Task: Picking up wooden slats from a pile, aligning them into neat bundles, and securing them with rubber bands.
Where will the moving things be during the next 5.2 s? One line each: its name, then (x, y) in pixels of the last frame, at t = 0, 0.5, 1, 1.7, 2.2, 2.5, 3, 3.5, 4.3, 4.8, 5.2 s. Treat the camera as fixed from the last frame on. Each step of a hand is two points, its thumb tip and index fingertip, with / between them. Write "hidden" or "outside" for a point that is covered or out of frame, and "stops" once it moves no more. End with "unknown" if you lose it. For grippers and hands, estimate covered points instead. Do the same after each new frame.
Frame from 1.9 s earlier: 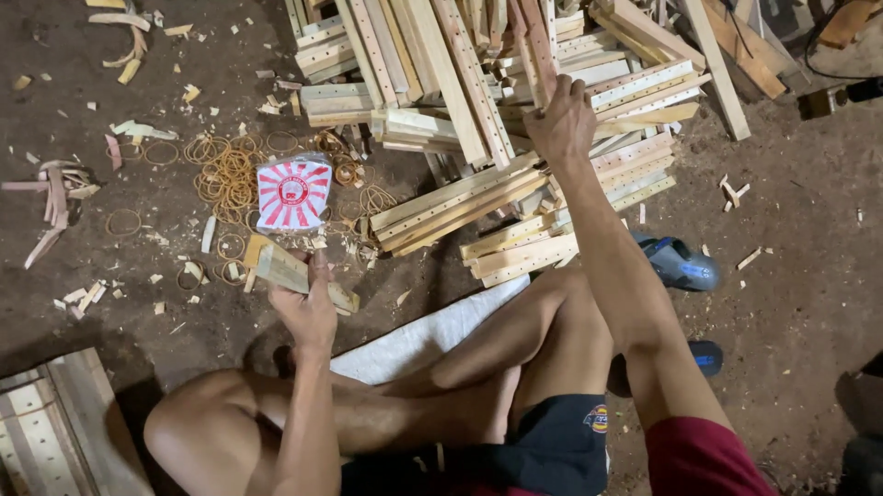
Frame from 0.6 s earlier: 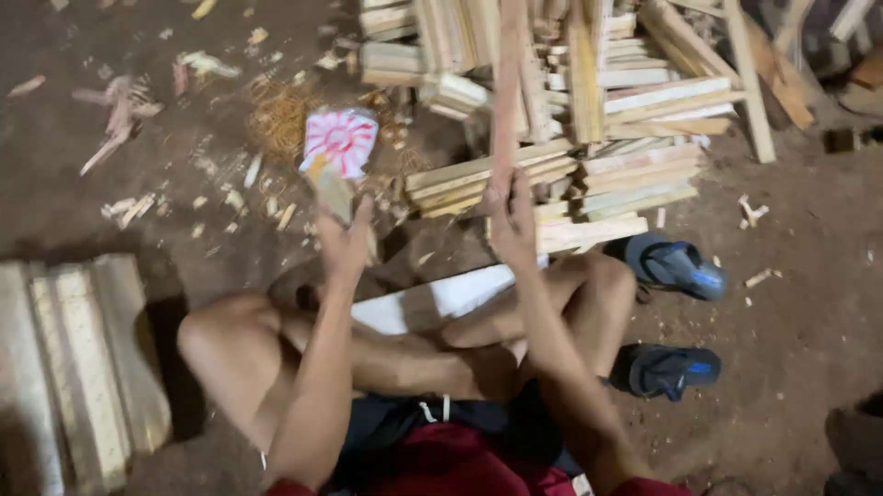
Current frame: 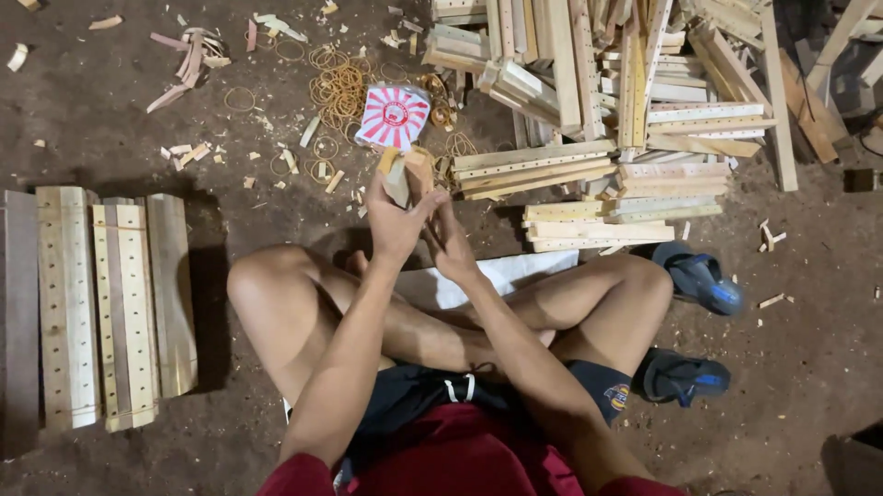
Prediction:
bundle of wooden slats: (395, 179) (401, 191) (392, 191) (422, 208) (406, 189) (376, 185) (396, 174) (393, 185) (389, 195) (364, 199) (391, 200)
pinkish wooden slats: (421, 176) (431, 178) (415, 179) (441, 195) (419, 173) (385, 171) (399, 156) (398, 161) (399, 173) (373, 179) (399, 183)
left hand: (449, 201)/(404, 159) (454, 213)/(414, 179) (444, 199)/(411, 177) (462, 211)/(442, 191) (441, 196)/(427, 189) (419, 190)/(405, 192) (440, 222)/(405, 169) (442, 194)/(411, 177) (430, 204)/(404, 174) (409, 195)/(352, 179) (416, 188)/(360, 170)
right hand: (424, 227)/(426, 193) (430, 231)/(431, 197) (431, 224)/(429, 204) (412, 250)/(428, 197) (438, 235)/(427, 202) (443, 225)/(442, 211) (423, 234)/(429, 221) (415, 230)/(417, 219) (420, 243)/(431, 241) (417, 248)/(425, 242) (637, 149)/(647, 144)

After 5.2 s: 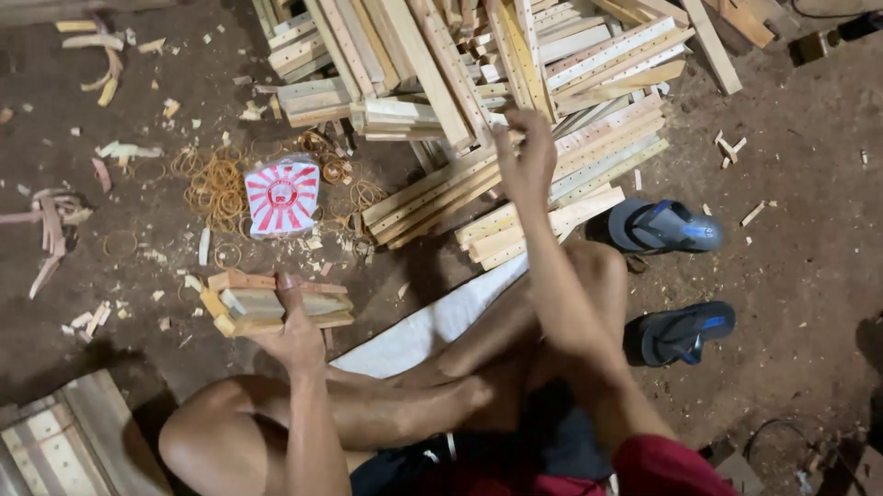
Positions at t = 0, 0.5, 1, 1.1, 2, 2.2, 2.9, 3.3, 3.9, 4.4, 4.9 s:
bundle of wooden slats: (273, 303) (278, 300) (273, 297) (264, 299) (201, 333) (231, 309) (287, 303) (299, 299) (290, 311) (290, 323) (310, 332)
pinkish wooden slats: (273, 282) (277, 281) (269, 274) (256, 275) hidden hidden hidden hidden hidden hidden hidden
yellow wooden slats: (519, 58) (506, 39) (500, 49) (461, 66) (220, 293) (230, 297) (262, 317) (279, 309) (268, 325) (284, 327) (334, 321)
left hand: (294, 278)/(226, 292) (293, 280)/(234, 283) (300, 274)/(271, 272) (300, 271)/(267, 273) (266, 317)/(169, 299) (268, 314)/(215, 301) (326, 319)/(266, 295) (328, 324)/(280, 303) (320, 316)/(276, 304) (334, 311)/(291, 306) (331, 319)/(301, 306)
right hand: (496, 131)/(503, 121) (506, 108)/(540, 69) (506, 155)/(534, 121) (476, 170)/(500, 126) (301, 335)/(288, 289) (313, 346)/(289, 301) (308, 355)/(300, 321) (375, 342)/(368, 314) (288, 352)/(279, 321) (300, 331)/(296, 306) (484, 155)/(481, 142)

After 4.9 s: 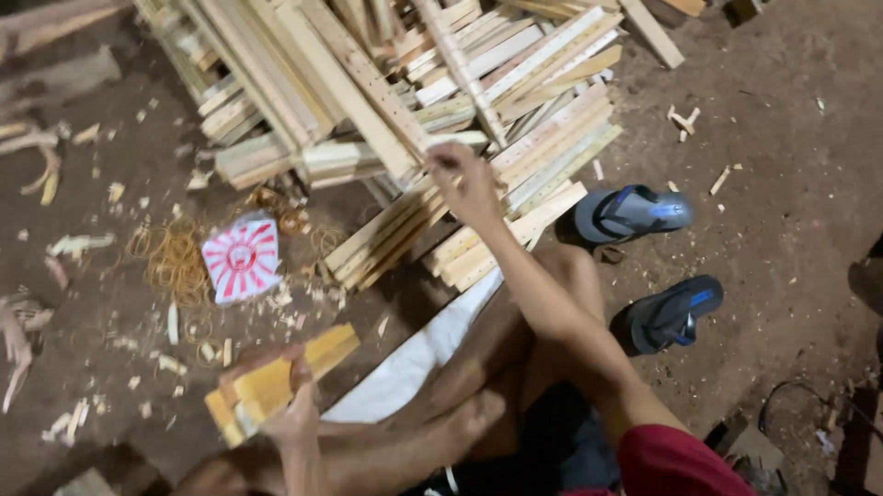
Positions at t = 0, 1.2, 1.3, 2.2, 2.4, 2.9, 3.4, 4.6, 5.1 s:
bundle of wooden slats: (280, 382) (285, 382) (285, 382) (272, 371) (243, 353) (228, 339) (221, 354) (270, 322) (314, 315)
pale wooden slats: hidden hidden hidden (392, 20) (272, 159) (270, 301) (276, 272) (281, 301) hidden
left hand: (302, 363)/(266, 358) (309, 367)/(264, 360) (310, 368)/(264, 359) (287, 358)/(257, 349) (284, 334)/(235, 331) (293, 325)/(226, 315) (274, 341)/(228, 334) (310, 339)/(240, 322) (336, 358)/(265, 321)
right hand: (430, 171)/(425, 158) (410, 103)/(426, 121) (413, 100)/(422, 112) (394, 85)/(411, 55) (293, 248)/(296, 204) (311, 314)/(292, 296) (307, 319)/(286, 308) (316, 360)/(304, 288) (323, 360)/(313, 295)

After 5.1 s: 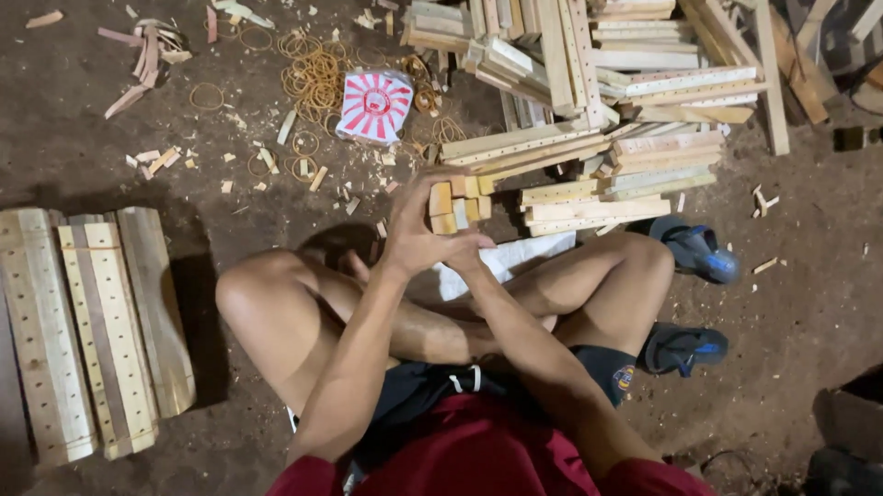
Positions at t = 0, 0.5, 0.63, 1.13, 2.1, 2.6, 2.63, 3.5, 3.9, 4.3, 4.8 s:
bundle of wooden slats: (458, 204) (462, 223) (453, 218) (380, 197) (287, 176) (295, 166) (296, 167) (402, 177) (417, 188) (433, 185) (429, 205)
tan rubber band: hidden hidden hidden hidden hidden (439, 119) (437, 120) (439, 164) (448, 187) (481, 185) (462, 187)
left hand: (491, 244)/(458, 176) (487, 233)/(462, 198) (476, 230)/(455, 198) (434, 219)/(392, 170) (348, 188)/(300, 155) (358, 185)/(313, 158) (360, 184)/(313, 158) (421, 219)/(409, 162) (435, 232)/(422, 173) (445, 230)/(431, 169) (470, 222)/(447, 176)
right hand: (412, 249)/(438, 192) (415, 253)/(437, 202) (396, 239)/(416, 189) (373, 232)/(383, 185) (450, 120)/(445, 121) (452, 104)/(455, 102) (451, 106)/(450, 105) (441, 165)/(445, 144) (450, 204)/(442, 196) (489, 214)/(491, 164) (473, 207)/(468, 158)

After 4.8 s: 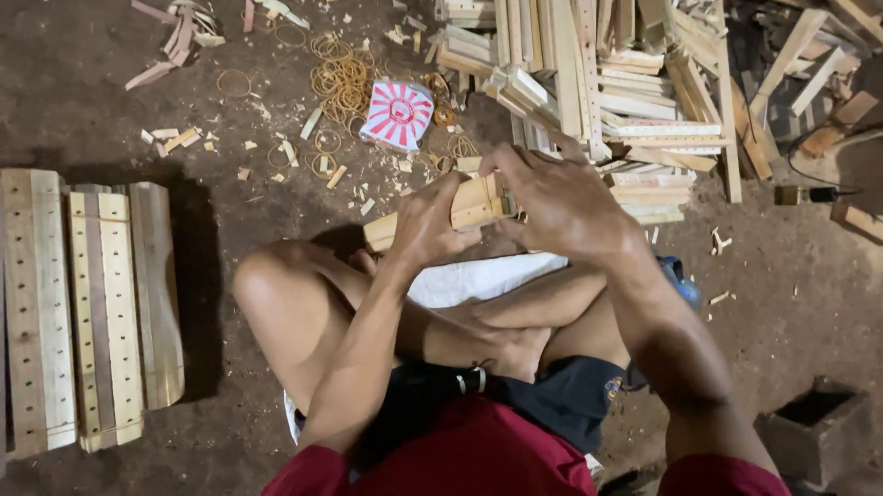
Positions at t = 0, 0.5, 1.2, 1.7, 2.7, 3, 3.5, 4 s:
bundle of wooden slats: (444, 212) (427, 175) (442, 183) (427, 195) (431, 212) (429, 215) (435, 217) (432, 205)
tan rubber band: (493, 198) (467, 199) (478, 184) (481, 174) (491, 181) (486, 192) (490, 205) (474, 192)
left hand: (483, 233)/(465, 186) (452, 216)/(431, 165) (465, 207)/(435, 165) (455, 212)/(433, 173) (472, 221)/(457, 185) (467, 224)/(456, 186) (477, 231)/(463, 191) (459, 221)/(435, 187)
right hand: (501, 219)/(503, 172) (515, 221)/(531, 232) (504, 193)/(492, 147) (464, 210)/(464, 163) (486, 195)/(489, 139) (484, 192)/(492, 142) (480, 196)/(486, 161) (499, 221)/(502, 161)

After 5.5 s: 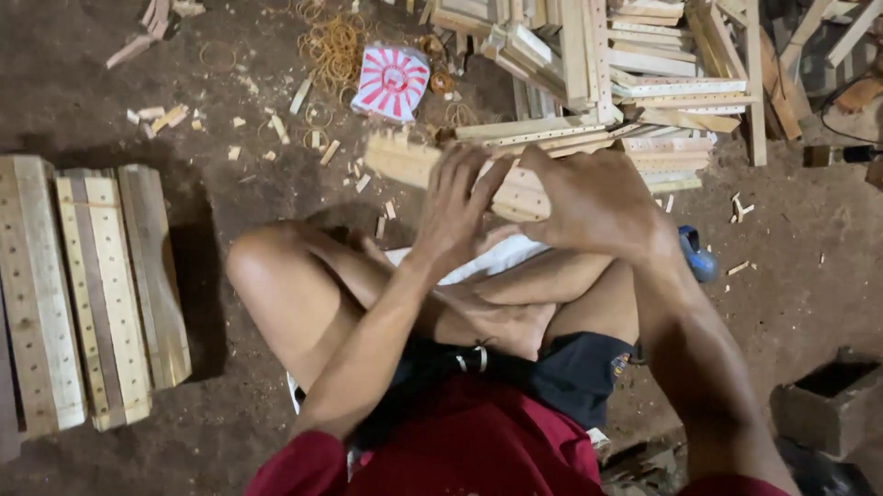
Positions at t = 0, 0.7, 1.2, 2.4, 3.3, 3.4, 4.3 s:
bundle of wooden slats: (462, 176) (507, 254) (495, 263) (376, 113) (407, 117) (413, 119) (444, 143)
tan rubber band: hidden hidden hidden hidden (446, 114) (450, 118) (494, 128)
left hand: (518, 223)/(511, 157) (527, 278)/(511, 223) (435, 307)/(443, 186) (420, 141)/(391, 100) (433, 149)/(422, 87) (434, 153)/(423, 103) (461, 173)/(441, 124)
right hand: (534, 235)/(532, 175) (525, 226)/(523, 219) (416, 255)/(465, 207) (466, 98)/(471, 105) (443, 116)/(449, 110) (441, 122)/(448, 116) (494, 141)/(491, 110)

